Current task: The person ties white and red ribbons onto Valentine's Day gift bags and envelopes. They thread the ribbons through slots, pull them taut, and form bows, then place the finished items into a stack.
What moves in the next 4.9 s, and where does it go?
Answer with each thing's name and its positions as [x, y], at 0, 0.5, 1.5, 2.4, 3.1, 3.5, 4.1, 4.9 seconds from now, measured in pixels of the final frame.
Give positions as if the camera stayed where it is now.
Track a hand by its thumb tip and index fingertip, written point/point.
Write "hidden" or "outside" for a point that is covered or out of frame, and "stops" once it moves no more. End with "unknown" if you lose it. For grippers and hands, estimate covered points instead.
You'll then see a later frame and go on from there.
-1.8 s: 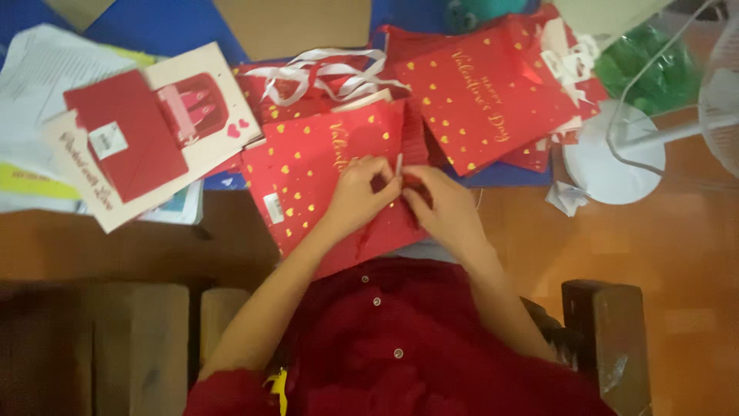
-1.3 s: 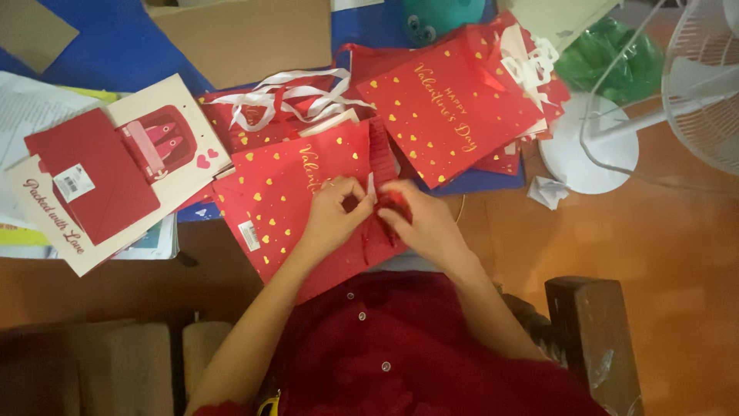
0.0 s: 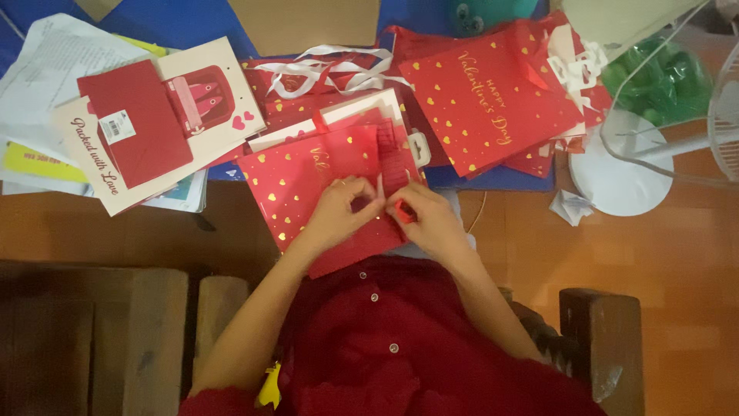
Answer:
red Valentine's gift bag: [321, 196] [327, 191] [315, 183] [238, 163] [180, 139] [177, 130] stops
red Valentine's gift bag: hidden hidden [296, 215] [296, 215] [296, 215] [296, 215] [334, 204] [318, 207]
white ribbon: hidden hidden hidden [394, 177] [394, 177] [392, 175] [389, 173] [368, 205]
red ribbon: [403, 211] [413, 200] [403, 193] [342, 21] hidden hidden hidden hidden
left hand: [384, 207]/[372, 201] [381, 207]/[378, 201] [375, 195]/[366, 192] [255, 183]/[242, 166] [321, 168]/[284, 117] [350, 185]/[343, 157] [371, 189]/[367, 181] [384, 195]/[371, 192]
right hand: [395, 210]/[394, 201] [399, 204]/[400, 193] [404, 189]/[388, 175] [330, 27]/outside [282, 88]/[265, 43] [365, 100]/[348, 87] [410, 197]/[402, 172] [391, 192]/[387, 184]

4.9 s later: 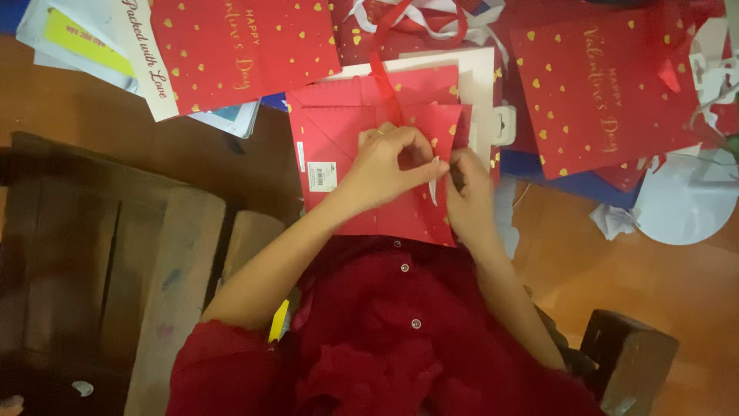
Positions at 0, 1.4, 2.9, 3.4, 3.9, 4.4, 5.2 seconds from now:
white ribbon: [433, 185] [424, 189] [405, 179] [397, 180] [402, 145] [403, 141] [399, 135]
left hand: [438, 172]/[424, 164] [427, 164]/[418, 164] [420, 145]/[418, 143] [416, 143]/[414, 140] [422, 143]/[420, 137] [427, 145]/[422, 135] [413, 132]/[409, 130]
right hand: [443, 169]/[441, 159] [446, 161]/[441, 159] [448, 163]/[448, 161] [440, 154]/[439, 154] [444, 150]/[440, 150] [444, 150]/[437, 149] [439, 151]/[439, 141]

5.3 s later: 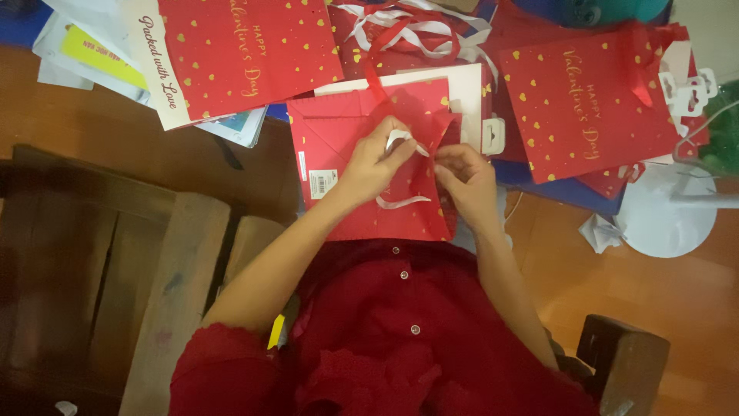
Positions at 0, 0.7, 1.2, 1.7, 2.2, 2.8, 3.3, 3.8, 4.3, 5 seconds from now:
white ribbon: [398, 139] [404, 146] [406, 151] [396, 145] [331, 160] [307, 178] [305, 182] [378, 227] stops
left hand: [412, 143]/[406, 139] [416, 154]/[410, 145] [430, 164]/[426, 152] [418, 158]/[412, 152] [431, 212]/[421, 178] [422, 206]/[409, 194] [423, 208]/[405, 194] [417, 208]/[410, 190] [409, 198]/[404, 180] [403, 184]/[401, 171]
right hand: [434, 163]/[435, 153] [437, 153]/[439, 150] [441, 160]/[438, 153] [446, 152]/[441, 149] [456, 153]/[446, 148] [440, 222]/[433, 196] [429, 218]/[430, 190] [417, 215]/[421, 197] [417, 210]/[415, 203] [418, 212]/[418, 206]

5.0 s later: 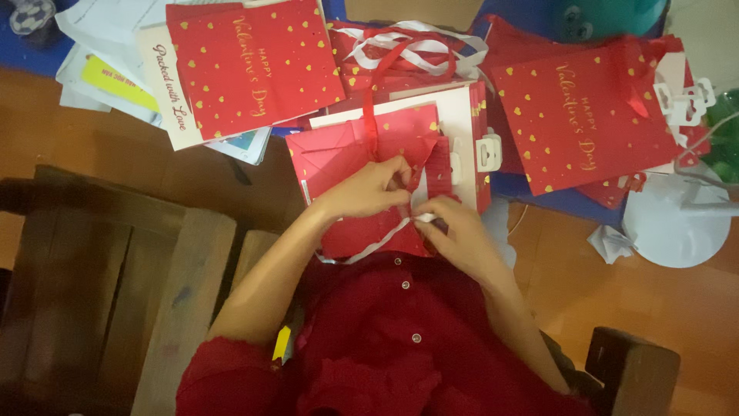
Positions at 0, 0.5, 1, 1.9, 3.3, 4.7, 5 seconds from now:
red Valentine's gift bag: [372, 199] [369, 199] [370, 200] [370, 198] [371, 199] [389, 178] [382, 173]
white ribbon: [379, 243] [393, 230] [405, 225] [418, 213] [416, 211] [450, 195] [472, 188]
left hand: [406, 197]/[403, 183] [404, 196]/[401, 182] [403, 196]/[400, 184] [400, 196]/[396, 185] [411, 199]/[401, 186] [442, 200]/[434, 194] [441, 192]/[429, 192]
right hand: [421, 224]/[421, 218] [419, 226]/[417, 212] [422, 220]/[423, 208] [432, 203]/[433, 199] [429, 205]/[430, 205] [472, 176]/[473, 180] [461, 183]/[458, 172]

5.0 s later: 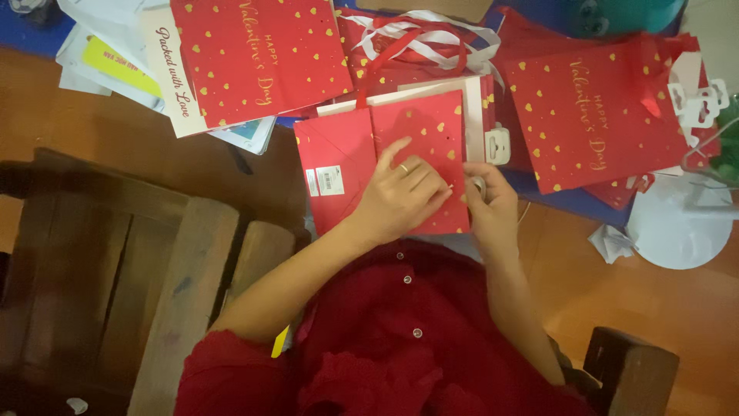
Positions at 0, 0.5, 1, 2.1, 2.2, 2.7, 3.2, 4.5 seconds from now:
red Valentine's gift bag: [388, 168] [377, 169] [376, 173] [260, 55] stops
red Valentine's gift bag: hidden hidden hidden [369, 165] [368, 163] [371, 166] [382, 140] [391, 112]
red ribbon: [367, 77] [367, 77] [367, 77] [367, 65] [373, 70] outside hidden hidden
left hand: [445, 188]/[434, 188] [448, 201]/[419, 188] [421, 184]/[410, 179] [374, 114]/[368, 103] [374, 104]/[370, 99] outside [447, 224]/[472, 163] [422, 179]/[429, 171]
right hand: [466, 180]/[463, 169] [442, 185]/[441, 175] [527, 56]/[524, 56] [435, 175]/[435, 135] [435, 175]/[436, 132] [435, 176]/[434, 134] [458, 157]/[455, 132] [451, 165]/[452, 139]

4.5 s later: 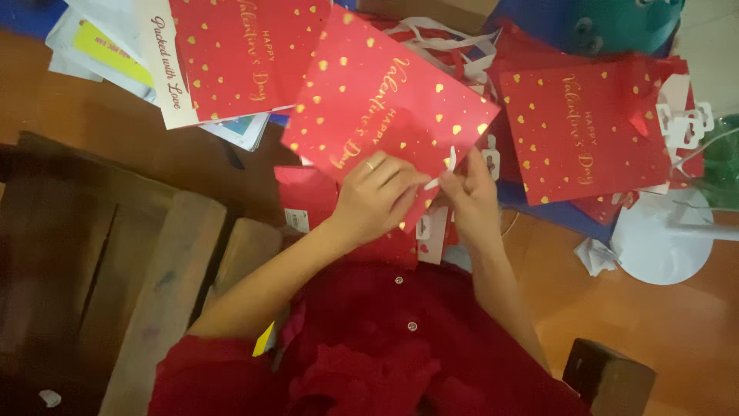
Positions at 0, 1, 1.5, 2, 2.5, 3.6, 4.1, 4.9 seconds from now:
red Valentine's gift bag: [387, 116] [544, 97] [414, 86] [388, 108] [364, 114] [350, 122] [358, 129] [353, 130]
stack of flat red gift bags: [335, 214] [368, 213] [362, 157] [460, 107] stops
white ribbon: [442, 170] [553, 176] [474, 151] [443, 130] [416, 142] [405, 128] [408, 125] [399, 128]
left hand: [414, 184]/[421, 176] [398, 190]/[390, 167] outside [437, 128]/[438, 112] [409, 159]/[402, 162] [384, 117]/[382, 116] [404, 125]/[398, 104] [411, 126]/[411, 112]
right hand: [443, 171]/[446, 145] [545, 180]/[589, 155] [473, 150]/[476, 132] [450, 149]/[461, 118] [430, 150]/[440, 106] [442, 151]/[429, 145] [438, 125]/[434, 102] [428, 130]/[426, 127]

